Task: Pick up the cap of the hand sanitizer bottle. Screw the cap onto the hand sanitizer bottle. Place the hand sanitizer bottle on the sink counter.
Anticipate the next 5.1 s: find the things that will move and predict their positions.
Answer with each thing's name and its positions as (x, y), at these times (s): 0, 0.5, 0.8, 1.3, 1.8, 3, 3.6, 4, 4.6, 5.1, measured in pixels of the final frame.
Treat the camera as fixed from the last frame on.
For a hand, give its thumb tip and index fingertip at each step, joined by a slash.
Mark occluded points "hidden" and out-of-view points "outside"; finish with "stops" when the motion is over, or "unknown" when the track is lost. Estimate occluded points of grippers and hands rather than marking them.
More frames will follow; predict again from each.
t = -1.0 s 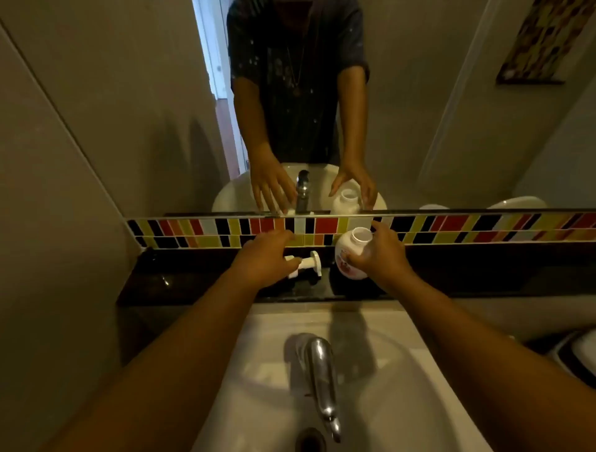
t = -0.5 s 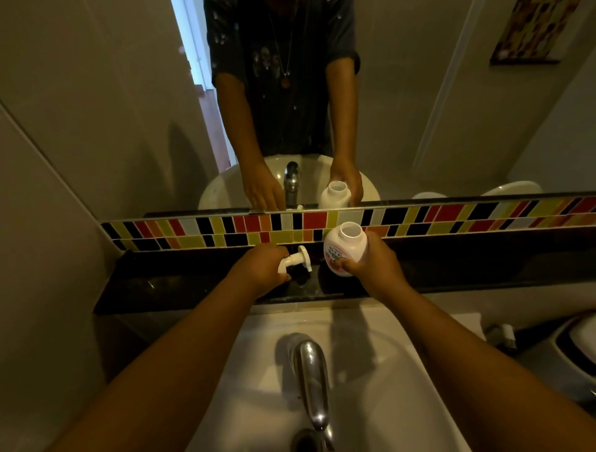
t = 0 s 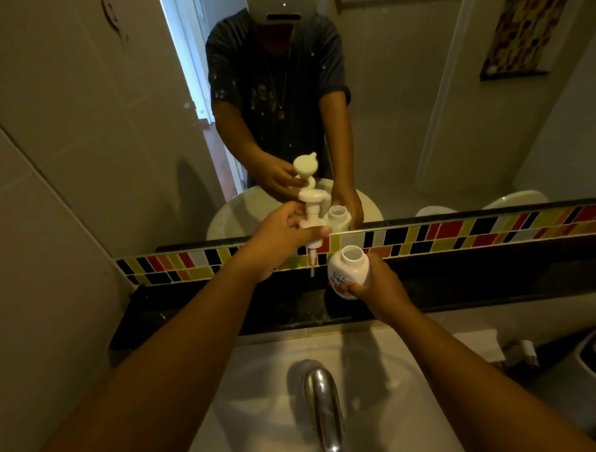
white pump cap: (313, 223) (345, 223) (348, 234) (353, 238) (350, 251) (288, 266) stops
white hand sanitizer bottle with pink label: (348, 273) (348, 274) (349, 275) (348, 274) (349, 275) (293, 290) stops
left hand: (328, 225)/(319, 208) (357, 229)/(339, 203) (361, 243)/(343, 217) (363, 250)/(349, 217) (358, 264)/(348, 229) (289, 292)/(284, 265) (290, 291)/(284, 261) (290, 292)/(285, 260) (289, 290)/(285, 266) (290, 291)/(285, 266)
right hand: (341, 285)/(354, 259) (339, 283)/(353, 257) (337, 282)/(355, 257) (339, 281)/(357, 256) (340, 283)/(355, 257) (292, 279)/(293, 240) (291, 294)/(300, 260) (283, 281)/(285, 252) (279, 283)/(294, 249) (284, 296)/(296, 261)

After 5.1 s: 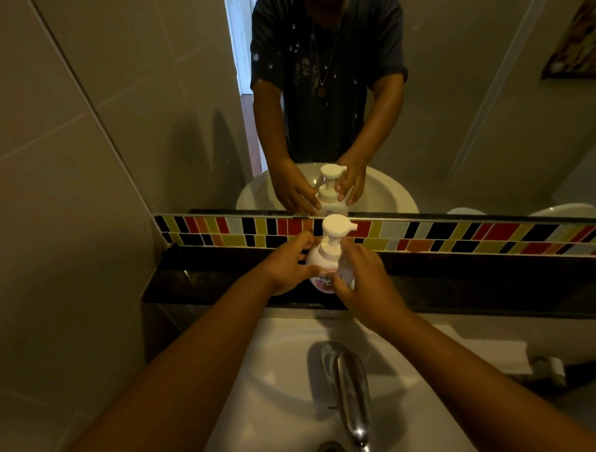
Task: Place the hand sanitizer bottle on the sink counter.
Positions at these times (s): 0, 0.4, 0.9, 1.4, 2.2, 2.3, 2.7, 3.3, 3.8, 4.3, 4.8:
white pump cap: (331, 246) (333, 245) (333, 245) (335, 243) (335, 243) (335, 243) (336, 244) (335, 240) (337, 239) (339, 239) (344, 232)
white hand sanitizer bottle with pink label: (329, 269) (330, 268) (329, 268) (332, 267) (332, 266) (332, 266) (331, 266) (335, 265) (335, 264) (336, 263) (340, 256)
left hand: (328, 271)/(324, 244) (328, 270)/(325, 245) (327, 271)/(324, 244) (329, 269)/(326, 241) (331, 269)/(328, 240) (331, 269)/(328, 240) (329, 268)/(328, 241) (333, 268)/(329, 241) (334, 268)/(329, 240) (335, 266)/(331, 239) (339, 257)/(331, 230)
right hand: (323, 274)/(337, 241) (325, 259)/(328, 235) (326, 257)/(333, 238) (328, 254)/(328, 227) (326, 253)/(330, 225) (325, 252)/(332, 227) (325, 250)/(334, 231) (331, 233)/(337, 202) (333, 231)/(338, 202) (332, 253)/(340, 223) (341, 254)/(349, 230)

